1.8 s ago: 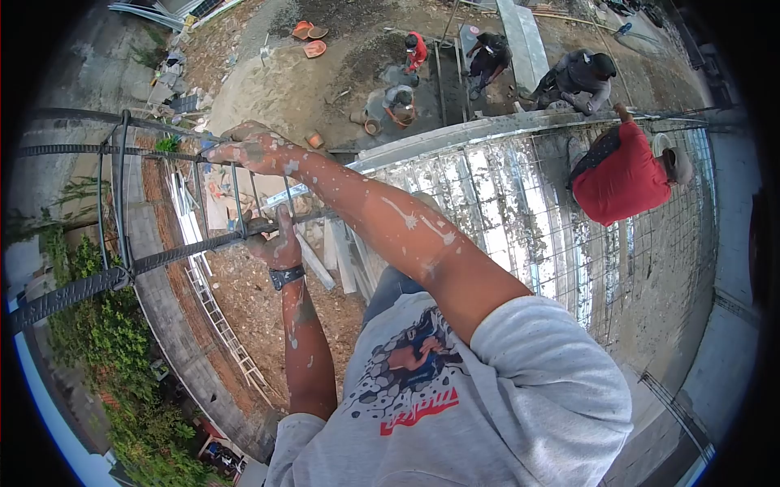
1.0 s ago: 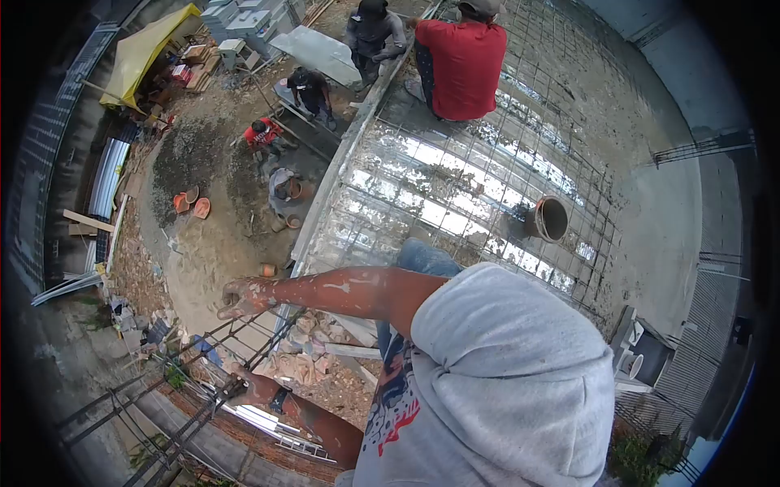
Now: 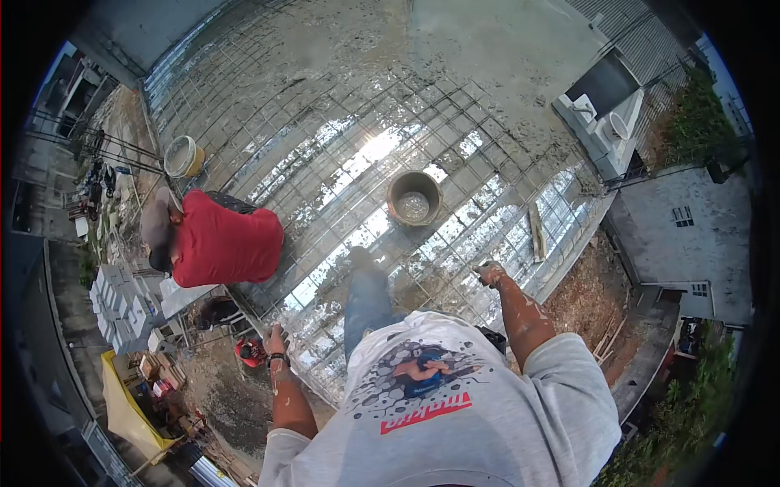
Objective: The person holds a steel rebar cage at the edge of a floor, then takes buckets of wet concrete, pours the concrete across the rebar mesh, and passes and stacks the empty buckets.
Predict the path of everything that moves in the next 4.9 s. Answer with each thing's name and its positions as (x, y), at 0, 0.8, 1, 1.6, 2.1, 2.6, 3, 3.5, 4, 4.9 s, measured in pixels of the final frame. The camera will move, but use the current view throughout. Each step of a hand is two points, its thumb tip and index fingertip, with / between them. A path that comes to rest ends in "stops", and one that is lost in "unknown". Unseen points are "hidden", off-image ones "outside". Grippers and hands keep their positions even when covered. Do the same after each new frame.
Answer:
left hand: (276, 323)/(276, 324) (364, 160)/(356, 165) (362, 162)/(355, 169) (412, 120)/(404, 115) (373, 130)/(365, 132) (399, 89)/(387, 97) (399, 59)/(392, 66) (397, 61)/(397, 64) (445, 40)/(444, 44) (372, 53)/(372, 59)
right hand: (473, 268)/(481, 276) (493, 257)/(493, 266) (486, 257)/(484, 266) (479, 146)/(478, 150) (499, 122)/(501, 128) (476, 90)/(482, 96) (437, 26)/(443, 35) (447, 36)/(452, 44) (472, 34)/(476, 40) (415, 54)/(418, 56)

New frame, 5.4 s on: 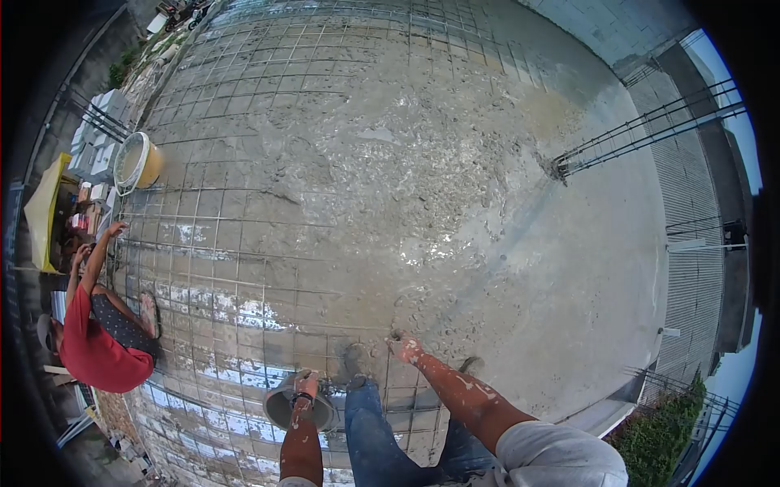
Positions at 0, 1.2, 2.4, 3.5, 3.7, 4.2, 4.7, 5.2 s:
cement-coated bucket with orange rim: hidden hidden (248, 336) (459, 308) (514, 305) (572, 302) (460, 326) (280, 416)
left hand: (315, 373)/(312, 371) (410, 350)/(401, 349) (261, 384)/(275, 378) (449, 322)/(433, 319) (521, 307)/(515, 303) (509, 327)/(503, 325) (425, 368)/(426, 364) (268, 454)/(281, 445)
right hand: (386, 342)/(393, 337) (473, 352)/(472, 354) (296, 342)/(298, 325) (482, 340)/(479, 328) (521, 330)/(525, 327) (600, 298)/(592, 303) (506, 307)/(489, 308) (318, 436)/(308, 434)

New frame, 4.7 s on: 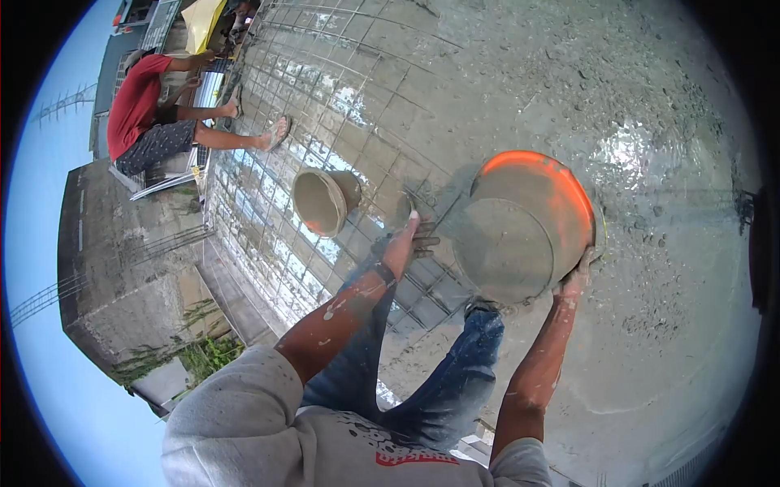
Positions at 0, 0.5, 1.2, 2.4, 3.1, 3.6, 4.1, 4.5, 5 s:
cement-coated bucket with orange rim: (524, 228) (290, 191) (320, 200) stops
orange bucket with yellow handle: hidden hidden (242, 95) (582, 259) (655, 329) (286, 182) (285, 208) (308, 210) (313, 204)
left hand: (414, 214)/(432, 219) (240, 208)/(260, 211) (280, 213)/(277, 221) (570, 270)/(569, 262) (519, 300)/(511, 293) (247, 227)/(272, 226) (291, 239)/(296, 244) (303, 234)/(306, 237) (277, 209)/(268, 218)
right hand: (591, 252)/(573, 238) (289, 221)/(284, 214) (258, 98)/(258, 73) (554, 284)/(558, 284) (684, 361)/(675, 345) (315, 167)/(318, 155) (293, 224)/(285, 213) (385, 144)/(392, 117) (364, 115)/(373, 99)

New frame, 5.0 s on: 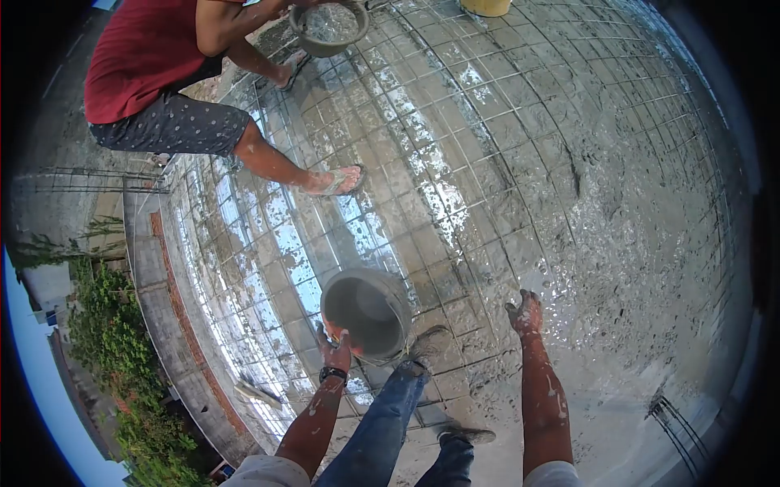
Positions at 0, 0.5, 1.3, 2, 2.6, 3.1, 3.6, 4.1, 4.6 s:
gray cement-coated bucket with wire handle: (330, 24) (444, 240) (515, 425) outside (488, 427) (349, 326) (361, 316) stops
left hand: (346, 332)/(320, 326) (415, 346)/(412, 338) (479, 367)/(484, 368) outside (433, 425)/(446, 409) (298, 357)/(311, 353) (343, 344)/(339, 351) (335, 341)/(321, 327) (371, 346)/(343, 326)
right hand: (511, 307)/(525, 292) (441, 212)/(445, 195) (563, 486)/outside outside (525, 454)/(537, 443) (373, 381)/(372, 365) (472, 345)/(493, 334) (480, 330)/(498, 323) (515, 347)/(535, 342)

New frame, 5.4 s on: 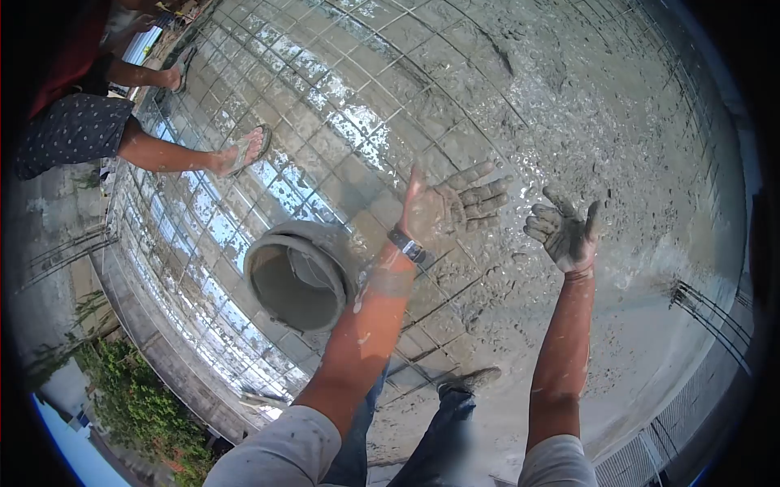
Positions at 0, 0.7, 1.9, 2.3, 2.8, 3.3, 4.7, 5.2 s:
cement-coated orange bucket: (331, 256) (331, 256) (331, 256) (331, 256) (331, 256) (331, 256) (262, 304) (120, 346)
cement-coated bucket with orange rim: hidden hidden hidden hidden hidden hidden (209, 313) (70, 348)
orange bucket with yellow handle: hidden hidden hidden hidden hidden hidden (250, 287) (93, 320)
gray cement-coated bucket with wire handle: (299, 276) (299, 276) (299, 276) (299, 276) (299, 276) (299, 276) (235, 284) (76, 319)
gray cement-coated bucket with wire handle: hidden outside (314, 186) (508, 371) (600, 381) (653, 408) (230, 271) (87, 291)
left hand: (462, 246)/(479, 201) (399, 286)/(384, 273) (371, 340)/(380, 330) (442, 332)/(454, 335) (579, 357)/(578, 358) (637, 394)/(630, 382) (194, 307)/(210, 311) (67, 353)/(82, 359)
right hand: (530, 225)/(545, 212) (452, 184)/(466, 178) (338, 214)/(364, 215) (635, 468)/(614, 470) (615, 406)/(609, 408) (639, 419)/(635, 410) (213, 314)/(224, 302) (64, 350)/(70, 334)

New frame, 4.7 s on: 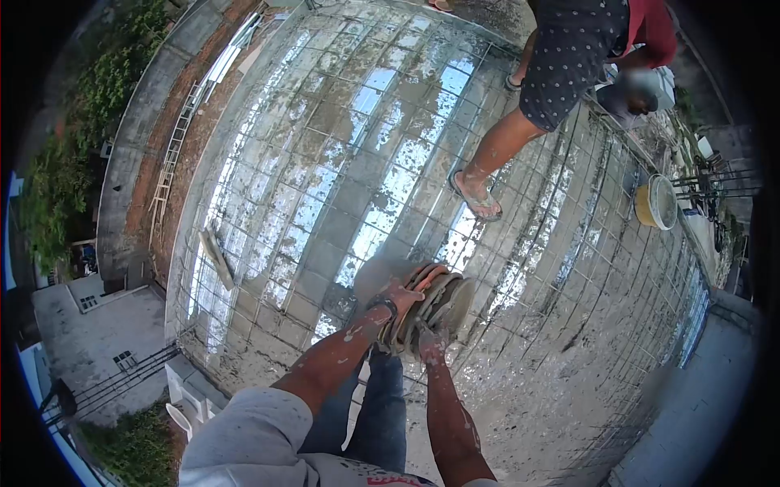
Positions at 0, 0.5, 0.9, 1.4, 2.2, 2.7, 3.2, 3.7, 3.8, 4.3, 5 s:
cement-coated orange bucket: (384, 287) (266, 138) (285, 1) outside outside hidden hidden hidden hidden hidden hidden
cement-coated bucket with orange rim: (412, 301) (269, 83) outside outside hidden hidden hidden hidden hidden hidden hidden
orange bucket with yellow handle: (425, 304) (290, 78) outside outside hidden hidden hidden hidden hidden hidden hidden
gray cement-coated bucket with wire handle: (439, 308) (326, 90) outside outside hidden hidden hidden hidden hidden hidden hidden
gray cement-coated bucket with wire handle: (455, 310) (368, 105) outside outside outside outside hidden hidden hidden hidden hidden
left hand: (420, 294)/(402, 288) (262, 80)/(253, 112) outside outside unknown
right hand: (429, 319)/(427, 311) (277, 83)/(314, 98) outside outside unknown

